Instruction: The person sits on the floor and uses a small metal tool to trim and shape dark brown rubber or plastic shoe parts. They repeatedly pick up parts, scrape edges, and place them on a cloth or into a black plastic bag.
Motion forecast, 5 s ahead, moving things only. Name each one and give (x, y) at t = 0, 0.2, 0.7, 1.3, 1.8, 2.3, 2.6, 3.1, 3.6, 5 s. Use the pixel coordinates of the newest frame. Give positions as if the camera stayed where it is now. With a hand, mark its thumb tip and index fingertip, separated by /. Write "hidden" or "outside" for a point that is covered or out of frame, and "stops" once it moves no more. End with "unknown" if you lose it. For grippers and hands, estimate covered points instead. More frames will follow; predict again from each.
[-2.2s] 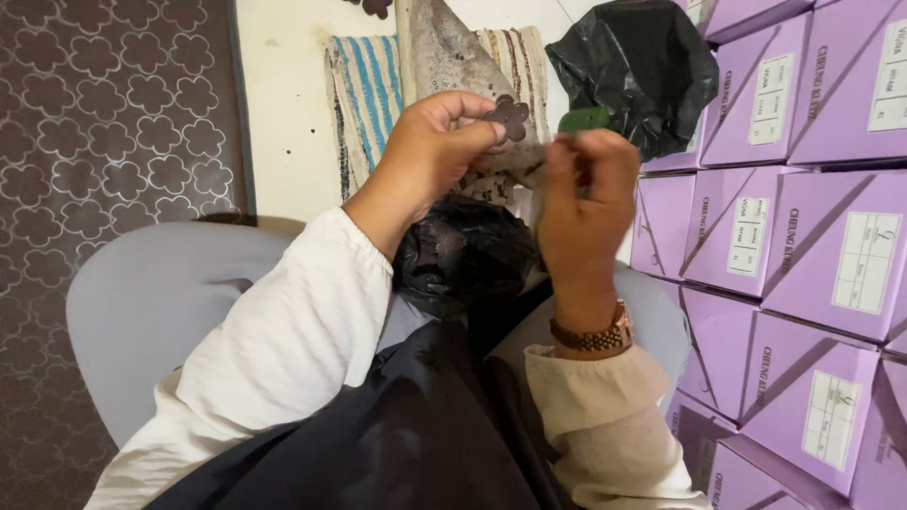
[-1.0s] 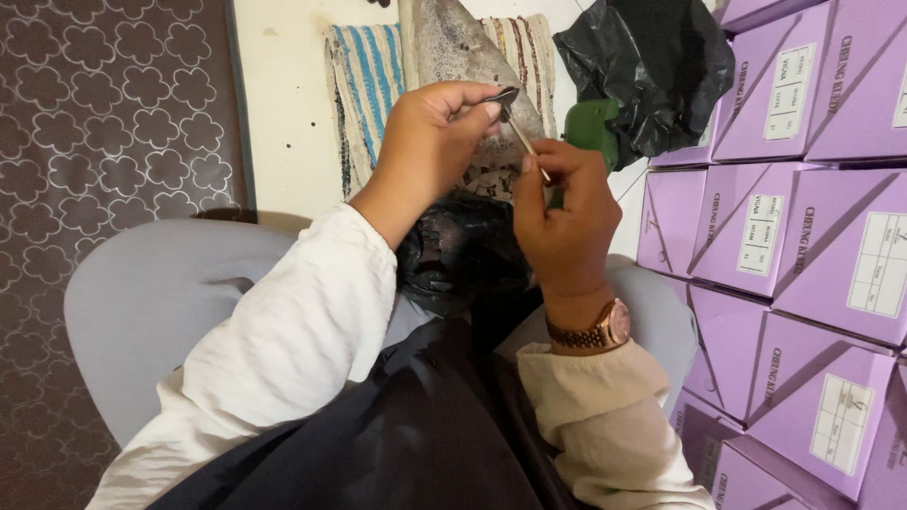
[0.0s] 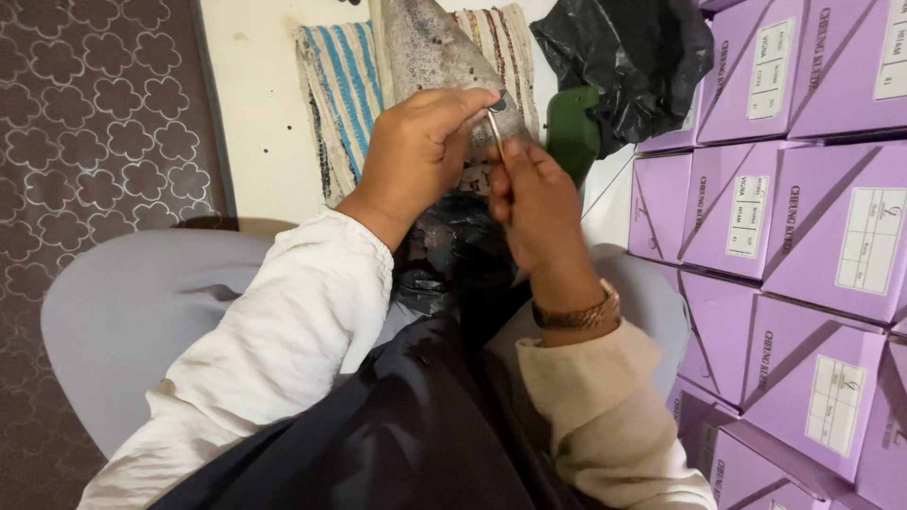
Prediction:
dark brown flower-shaped cutout: (493, 103) (490, 104) (487, 95) (498, 102) (480, 100) (468, 84) (485, 112) (489, 113) (478, 111) (473, 134)
long metal nail: (499, 143) (493, 132) (503, 136) (497, 125) (482, 132) (488, 150) (492, 161) (498, 181) (504, 168) (485, 168)
left hand: (475, 115)/(492, 95) (462, 120)/(489, 96) (475, 108)/(466, 84) (474, 117)/(476, 98) (465, 116)/(458, 92) (445, 90)/(444, 84) (465, 109)/(461, 107) (476, 118)/(487, 122) (466, 105)/(476, 119) (473, 129)/(471, 144)
right hand: (512, 144)/(495, 155) (499, 142)/(496, 148) (494, 141)/(500, 144) (516, 131)/(483, 157) (487, 149)/(461, 160) (516, 141)/(509, 131) (505, 127)/(504, 122) (479, 146)/(494, 131) (482, 134)/(499, 117) (474, 145)/(489, 140)

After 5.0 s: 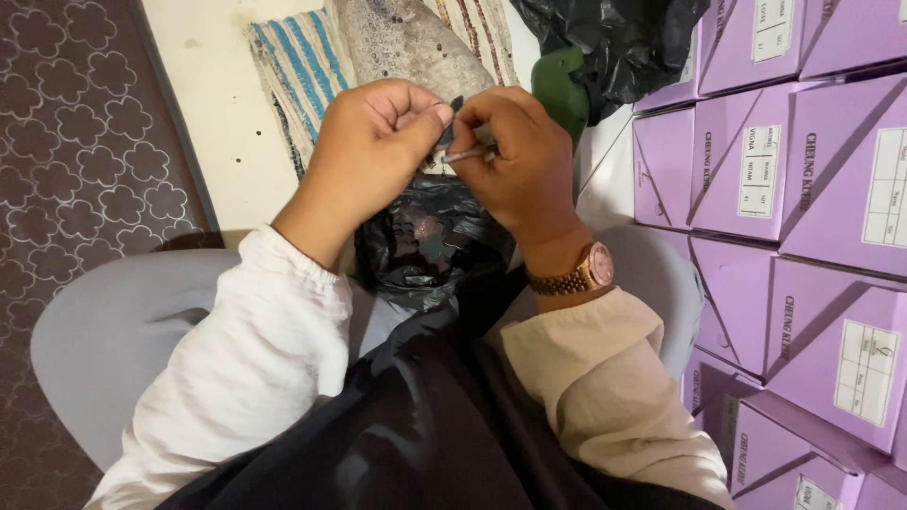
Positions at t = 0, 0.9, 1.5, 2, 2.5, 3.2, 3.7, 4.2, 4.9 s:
dark brown flower-shaped cutout: (449, 116) (453, 85) (420, 80) (420, 81) (424, 99) (405, 112) (403, 119) (407, 145) (404, 113)
long metal nail: (466, 154) (535, 112) (487, 110) (446, 108) (442, 115) (422, 112) (419, 113) (436, 156) (424, 118)
left hand: (448, 110)/(449, 127) (433, 102)/(429, 58) (409, 78)/(411, 75) (409, 82)/(413, 75) (416, 108)/(425, 92) (400, 100)/(405, 97) (391, 109)/(393, 114) (401, 149)/(399, 141) (397, 93)/(395, 98)
right hand: (451, 128)/(467, 122) (482, 97)/(476, 96) (473, 113)/(466, 79) (455, 124)/(451, 99) (458, 134)/(448, 112) (421, 112)/(420, 95) (417, 117)/(416, 103) (444, 162)/(442, 149) (422, 122)/(422, 106)

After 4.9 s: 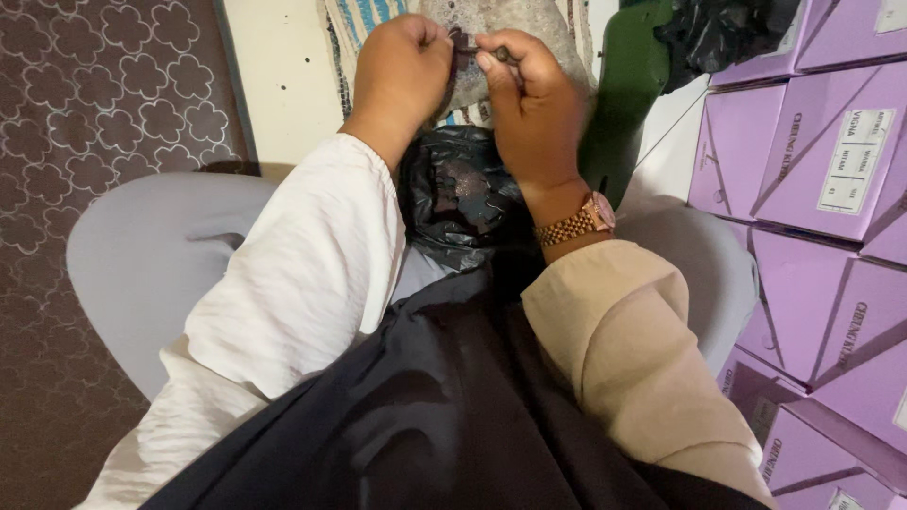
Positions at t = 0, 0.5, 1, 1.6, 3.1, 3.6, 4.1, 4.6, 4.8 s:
dark brown flower-shaped cutout: (459, 48) (455, 47) (460, 49) (466, 52) hidden hidden hidden outside outside
long metal nail: (485, 51) (475, 40) (465, 34) (468, 41) hidden hidden (432, 30) (400, 5) (417, 17)
green plastic shoe last: (624, 93) (624, 93) (624, 93) (618, 97) outside outside outside (622, 71) (612, 79)
left hand: (455, 24)/(451, 31) (445, 37)/outside (465, 37)/(454, 26) (480, 43)/(463, 34) (453, 31)/(445, 16) (445, 34)/(439, 19) (448, 29)/(436, 18) (434, 1)/outside (441, 17)/outside
right hand: (481, 56)/(484, 36) (471, 43)/(472, 24) (460, 36)/(463, 14) (569, 152)/(657, 104) (448, 134)/outside (443, 139)/outside (460, 142)/(557, 13) (564, 114)/(650, 66) (553, 120)/(640, 78)

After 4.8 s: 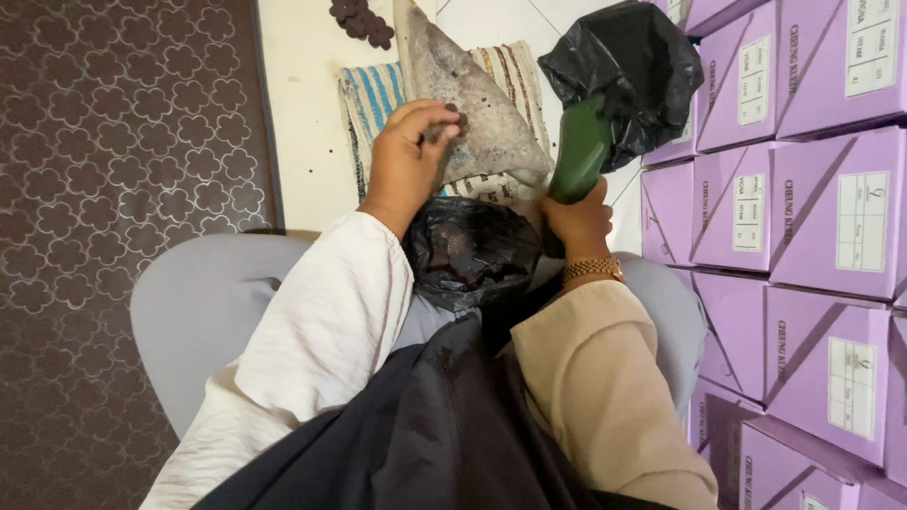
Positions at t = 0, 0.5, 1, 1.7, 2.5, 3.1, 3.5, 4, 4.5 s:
dark brown flower-shaped cutout: (451, 113) (470, 119) (473, 116) (463, 110) (479, 123) (491, 132) (496, 142) (472, 135) (465, 123)
long metal nail: (444, 125) (468, 151) (488, 145) (484, 143) (487, 149) (489, 142) (494, 150) (475, 168) (546, 147)
green plastic shoe last: (577, 163) (589, 149) stops
left hand: (459, 125)/(457, 108) (463, 149)/(477, 124) (466, 126)/(469, 108) (450, 121)/(454, 104) (466, 132)/(473, 116) (473, 144)/(481, 133) (478, 146)/(476, 137) (455, 139)/(453, 127) (458, 133)/(460, 120)
right hand: (537, 194)/(598, 164) (450, 177)/(469, 154) (493, 168)/(492, 156) (490, 161)/(492, 152) (494, 159)/(484, 164) (502, 152)/(490, 162) (508, 149)/(486, 175) (474, 173)/(467, 182) (516, 152)/(514, 158)

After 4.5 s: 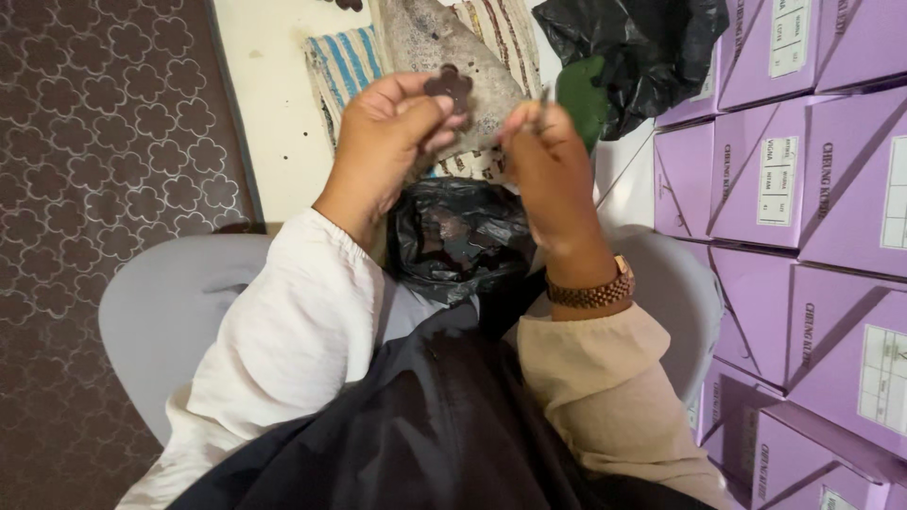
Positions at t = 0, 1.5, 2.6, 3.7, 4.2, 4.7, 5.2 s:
dark brown flower-shaped cutout: (448, 89) (470, 102) (478, 99) stops
long metal nail: (541, 113) (516, 115) (535, 120) hidden hidden (491, 150) (498, 133)
left hand: (441, 102)/(443, 86) (450, 102)/(458, 109) (452, 89)/(460, 101) (460, 103)/(464, 108) stops
right hand: (507, 121)/(506, 127) (479, 125)/(493, 107) (483, 116)/(502, 105) (472, 118)/(489, 102) (473, 121)/(485, 112) stops

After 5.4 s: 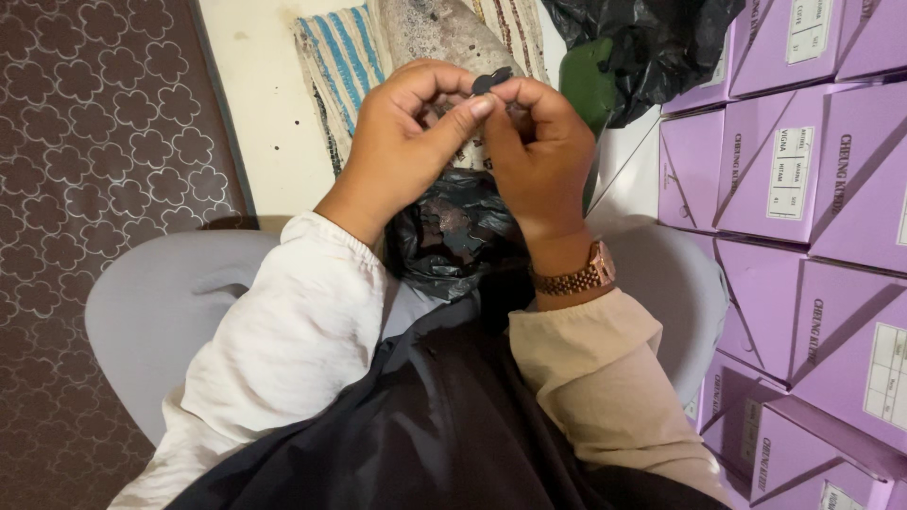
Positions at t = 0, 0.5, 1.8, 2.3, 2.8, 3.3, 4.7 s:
dark brown flower-shaped cutout: (490, 82) (472, 89) (470, 94) (476, 95) (464, 90) (432, 93) (437, 106)
long metal nail: (506, 114) (513, 96) (537, 98) (511, 153) (498, 117) (487, 88) (484, 105)
left hand: (483, 107)/(479, 96) (460, 94)/(460, 111) (447, 93)/(461, 103) (455, 97)/(467, 97) (445, 88)/(445, 74) (419, 81)/(420, 72) (431, 92)/(436, 82)
right hand: (492, 102)/(497, 94) (485, 102)/(480, 109) (497, 101)/(481, 100) (493, 118)/(492, 104) (498, 104)/(508, 89) (491, 113)/(478, 91) (473, 109)/(477, 97)

